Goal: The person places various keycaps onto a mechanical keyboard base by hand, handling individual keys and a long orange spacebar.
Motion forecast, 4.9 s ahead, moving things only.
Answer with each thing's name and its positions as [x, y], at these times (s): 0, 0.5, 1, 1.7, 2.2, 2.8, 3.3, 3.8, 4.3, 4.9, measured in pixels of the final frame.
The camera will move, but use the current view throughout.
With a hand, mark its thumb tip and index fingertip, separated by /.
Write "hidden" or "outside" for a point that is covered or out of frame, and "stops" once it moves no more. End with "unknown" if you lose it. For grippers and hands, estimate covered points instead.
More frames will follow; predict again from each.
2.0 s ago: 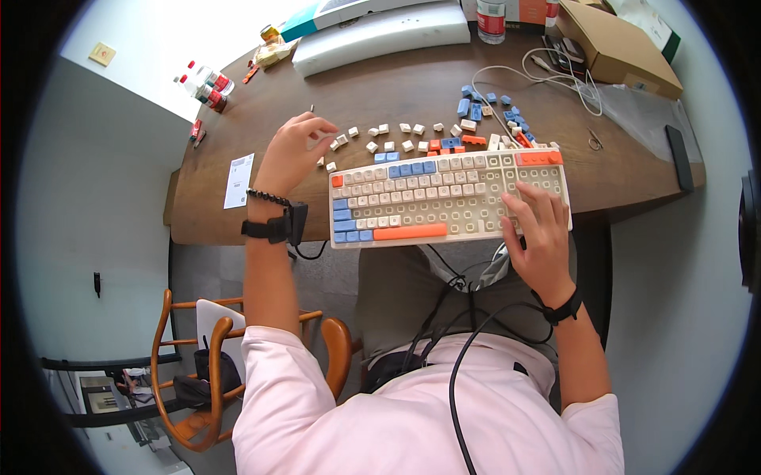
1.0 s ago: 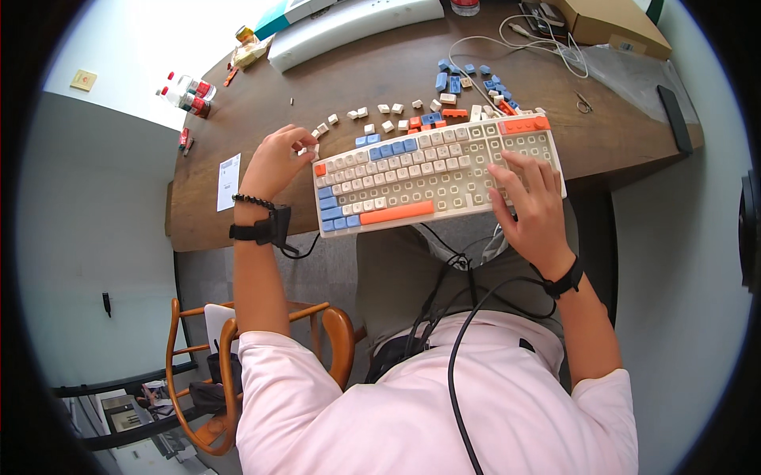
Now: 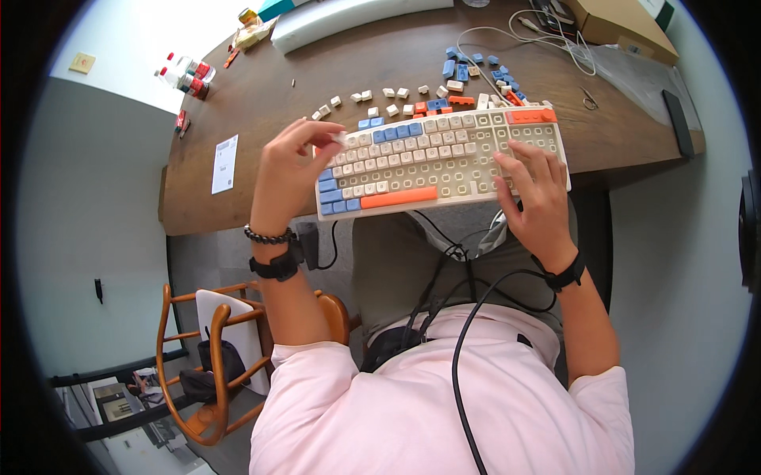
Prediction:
cream keycap: [338, 138] [433, 173] [440, 158] [465, 169] [468, 169] [463, 172] [462, 173] [459, 171] [460, 172] [465, 172]
cream keycap: [302, 135] [302, 135] [302, 135] [302, 135] [302, 135] [307, 138] [341, 154] [389, 185] stops
left hand: [332, 145]/[334, 129] [428, 180]/[436, 165] [436, 166]/[441, 148] [460, 169]/[464, 143] [343, 132]/[349, 122] [308, 143]/[306, 124] [333, 158]/[333, 144] [384, 190]/[384, 181] [386, 190]/[385, 177] [383, 191]/[393, 177]
right hand: [500, 180]/[498, 156] [500, 182]/[495, 155] [442, 181]/[447, 151] [472, 182]/[467, 161] [474, 179]/[470, 161] [470, 180]/[467, 164] [469, 181]/[467, 166] [464, 183]/[463, 167] [465, 183]/[463, 166] [473, 180]/[472, 166]

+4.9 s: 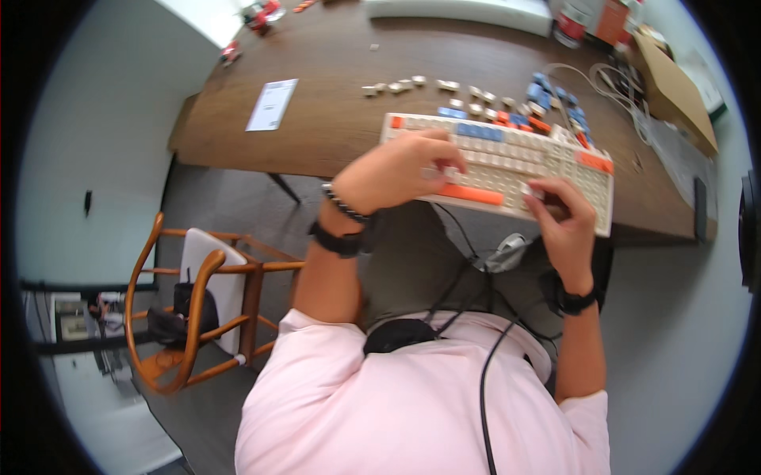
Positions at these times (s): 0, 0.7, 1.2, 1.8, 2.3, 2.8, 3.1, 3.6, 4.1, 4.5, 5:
cream keycap: [526, 189] [528, 186] [521, 193] [520, 197] [518, 196] [524, 189] [528, 183] [523, 190] [478, 182] [473, 179] [472, 178]
cream keycap: [451, 173] [444, 156] hidden hidden hidden hidden hidden hidden [367, 120] [373, 125] [376, 122]
cream keycap: hidden hidden hidden hidden hidden hidden hidden [534, 194] [520, 189] [507, 186] [491, 181]
left hand: [445, 181]/[459, 171] [446, 167]/[456, 157] [355, 128]/[355, 120] [364, 129]/[367, 125] [360, 125]/[361, 122] [364, 122]/[365, 119] [364, 118]/[368, 116] [364, 123]/[368, 117] [366, 126]/[369, 112] [366, 134]/[370, 120] [352, 123]/[356, 109]
right hand: [529, 198]/[533, 186] [531, 195]/[533, 181] [523, 203]/[526, 189] [520, 206]/[526, 191] [519, 206]/[524, 191] [527, 197]/[529, 185] [529, 192]/[531, 180] [524, 197]/[528, 184] [482, 189]/[483, 177] [483, 190]/[487, 173] [634, 164]/[642, 162]

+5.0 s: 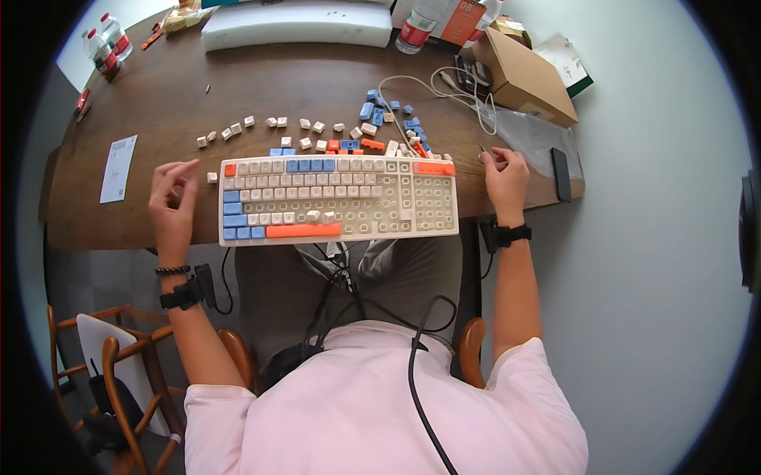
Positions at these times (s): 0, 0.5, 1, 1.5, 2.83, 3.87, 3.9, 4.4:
cream keycap: [277, 217] [277, 217] hidden hidden [272, 212] [203, 191] stops
left hand: [193, 177]/[194, 162] [267, 216]/[268, 199] [281, 221]/[284, 205] [288, 219]/[285, 208] [288, 213]/[280, 205] [217, 191]/[219, 174] [212, 194]/[215, 177] [205, 197]/[203, 183]
right hand: [482, 154]/[491, 150] [489, 155]/[495, 159] [336, 211]/[334, 206] [309, 210]/[302, 208] [304, 212]/[319, 210] [362, 204]/[360, 198] [367, 204]/[364, 199] [359, 226]/[359, 217]

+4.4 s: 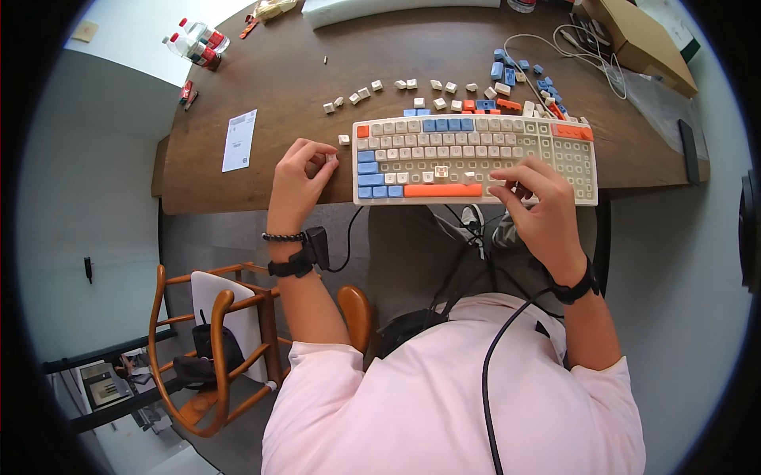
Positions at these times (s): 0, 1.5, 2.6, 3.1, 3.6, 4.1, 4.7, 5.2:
cream keycap: [329, 157] [408, 173] hidden hidden hidden hidden hidden hidden
left hand: [333, 162]/[330, 149] [402, 181]/[401, 175] [416, 189]/[411, 185] [416, 192]/[410, 192] [435, 180]/[434, 166] [432, 177]/[433, 165] [402, 173]/[396, 167] [421, 171]/[425, 155]
right hand: [495, 189]/[495, 179] [539, 195]/[538, 186] [477, 196]/[475, 180] [461, 192]/[459, 177] [463, 183]/[460, 173] [465, 183]/[468, 177] [470, 175]/[459, 167] [455, 178]/[454, 173]

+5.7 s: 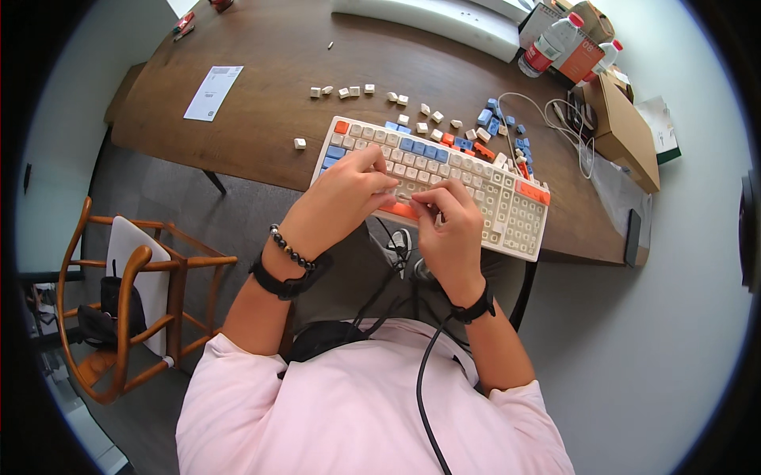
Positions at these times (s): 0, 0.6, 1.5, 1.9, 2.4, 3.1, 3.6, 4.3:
right hand: [416, 203]/[418, 200] [421, 206]/[421, 208] [420, 210]/[416, 198] [410, 203]/[405, 197] [389, 216]/[396, 211] [394, 218]/[399, 219] [392, 225]/[394, 227] [446, 223]/[447, 208]

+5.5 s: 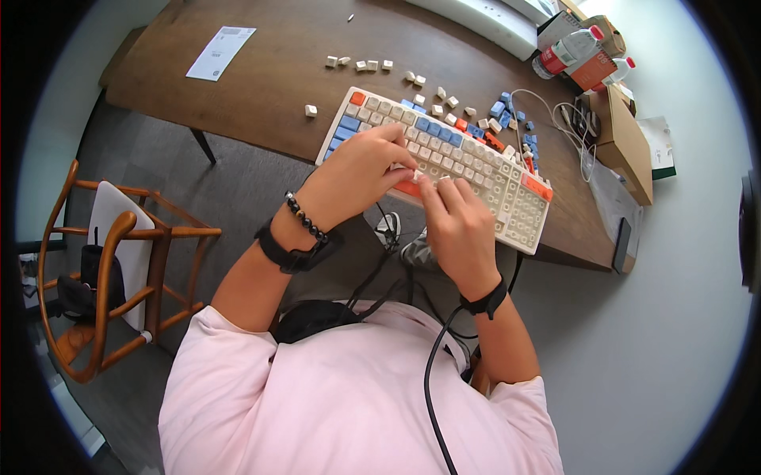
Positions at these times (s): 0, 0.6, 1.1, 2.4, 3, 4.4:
right hand: [431, 205]/[426, 180] [421, 199]/[419, 188] [420, 201]/[418, 187] [439, 211]/[421, 177] [424, 203]/[420, 182] [487, 220]/[485, 202]

